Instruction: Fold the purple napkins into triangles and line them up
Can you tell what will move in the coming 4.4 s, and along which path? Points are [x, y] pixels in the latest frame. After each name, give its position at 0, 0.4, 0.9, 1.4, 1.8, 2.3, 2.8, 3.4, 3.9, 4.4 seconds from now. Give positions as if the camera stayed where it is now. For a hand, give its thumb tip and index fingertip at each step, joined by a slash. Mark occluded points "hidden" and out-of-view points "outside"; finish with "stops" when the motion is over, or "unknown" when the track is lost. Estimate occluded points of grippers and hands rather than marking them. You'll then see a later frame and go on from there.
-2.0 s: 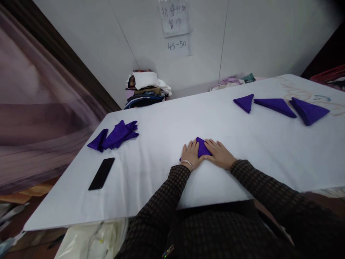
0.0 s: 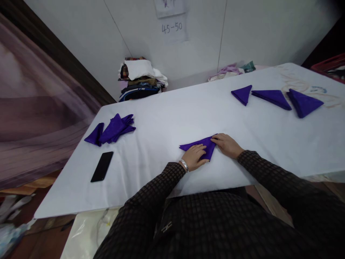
left hand: [208, 161]/[207, 155] [183, 150]/[183, 143] [183, 152]/[183, 150] [187, 157]/[185, 155] [187, 155]/[187, 157] [187, 156]/[188, 159] [188, 154]/[188, 159] [209, 159]/[208, 147] [212, 163]/[208, 146] [214, 163]/[207, 146]
right hand: [218, 143]/[209, 141] [218, 145]/[210, 142] [218, 145]/[210, 140] [218, 145]/[210, 140] [219, 144]/[210, 140] [219, 144]/[210, 140] [219, 144]/[210, 139] [218, 144]/[210, 139] [206, 151]/[197, 144] [201, 148]/[202, 138]

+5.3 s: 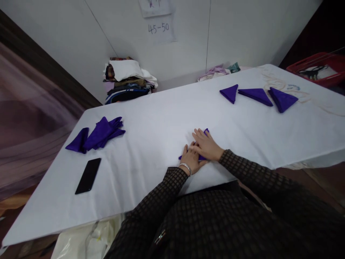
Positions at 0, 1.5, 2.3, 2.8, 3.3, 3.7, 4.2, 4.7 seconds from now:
left hand: [207, 161]/[202, 145] [181, 161]/[182, 158] [180, 157]/[181, 160] [190, 155]/[193, 148] [209, 161]/[199, 144] [211, 165]/[203, 146] [210, 165]/[204, 148] unknown
right hand: [190, 147]/[191, 134] [192, 150]/[194, 138] [190, 151]/[193, 138] [195, 148]/[193, 137] [198, 147]/[196, 136] [204, 142]/[202, 130] [205, 132]/[202, 129] [205, 132]/[203, 132]

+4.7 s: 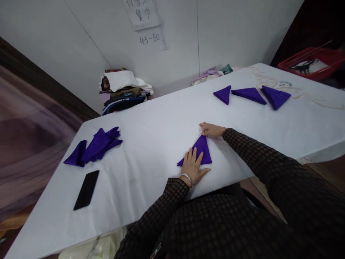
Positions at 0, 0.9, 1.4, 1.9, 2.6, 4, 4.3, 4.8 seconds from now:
right hand: [202, 135]/[201, 135] [185, 156]/[182, 147] [193, 144]/[191, 136] [192, 146]/[190, 139] [189, 155]/[187, 145] stops

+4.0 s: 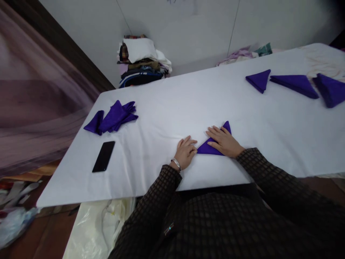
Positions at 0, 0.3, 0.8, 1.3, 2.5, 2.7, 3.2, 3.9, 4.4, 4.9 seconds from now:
left hand: [194, 151]/[197, 153] [192, 149]/[194, 152] [192, 151]/[193, 152] [191, 151]/[193, 151] [191, 154]/[195, 151] [193, 153]/[195, 151] [191, 152]/[195, 152] [221, 154]/[210, 135] [221, 154]/[210, 137] [225, 152]/[212, 134]
right hand: [208, 143]/[204, 132] [206, 144]/[203, 133] [205, 144]/[203, 132] [206, 143]/[203, 132] [207, 143]/[204, 133] [207, 143]/[204, 133] [207, 143]/[204, 133] [211, 138]/[206, 127] [212, 134]/[213, 124] [213, 133]/[214, 123]

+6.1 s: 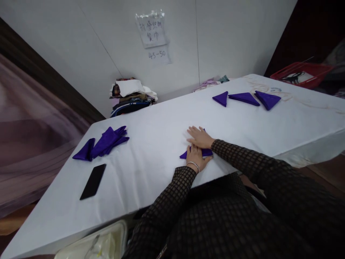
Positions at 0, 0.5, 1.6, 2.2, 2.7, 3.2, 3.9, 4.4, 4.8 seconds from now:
left hand: [212, 156]/[199, 143] [211, 156]/[199, 144] [210, 155]/[199, 144] [209, 157]/[197, 145] [183, 162]/[181, 156] [181, 160]/[182, 158] [181, 159]/[183, 161] [182, 155]/[183, 159] [181, 156]/[181, 160]
right hand: [188, 139]/[188, 130] [192, 135]/[191, 128] [188, 139]/[185, 132] [191, 143]/[188, 137] stops

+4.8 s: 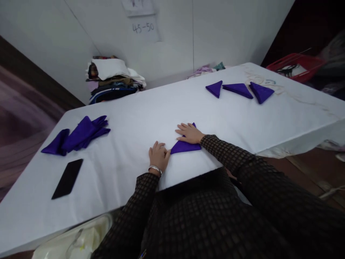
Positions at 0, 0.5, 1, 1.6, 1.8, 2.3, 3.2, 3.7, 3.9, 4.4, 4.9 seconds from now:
left hand: [168, 151]/[168, 155] [186, 147]/[180, 135] [190, 151]/[178, 137] [186, 147]/[178, 132] [188, 142]/[178, 132] [191, 144]/[179, 133] [190, 144]/[181, 135] [190, 146]/[181, 134] [190, 144]/[181, 134] [188, 145]/[179, 135] [166, 152]/[165, 146]
right hand: [177, 139]/[175, 131] [178, 138]/[175, 131] [178, 139]/[175, 131] [177, 136]/[177, 129] [178, 135]/[178, 129] [182, 132]/[182, 126] [194, 122]/[196, 117] [178, 138]/[179, 129] [185, 132]/[187, 125] stops

